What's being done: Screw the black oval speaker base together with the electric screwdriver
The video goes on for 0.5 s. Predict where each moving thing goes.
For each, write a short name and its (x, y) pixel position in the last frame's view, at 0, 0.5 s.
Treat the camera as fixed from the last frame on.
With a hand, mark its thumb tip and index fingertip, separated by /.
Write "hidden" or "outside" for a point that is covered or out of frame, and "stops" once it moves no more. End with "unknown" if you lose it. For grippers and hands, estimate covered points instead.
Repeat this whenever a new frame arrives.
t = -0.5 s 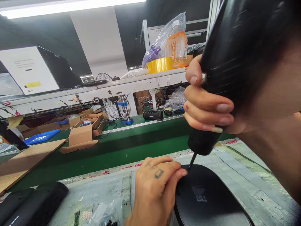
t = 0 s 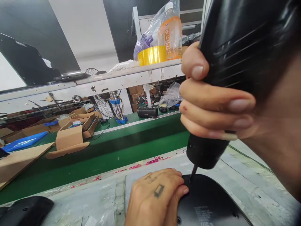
black electric screwdriver: (229, 67) (207, 78)
left hand: (183, 183)/(187, 184) (192, 188)/(192, 194)

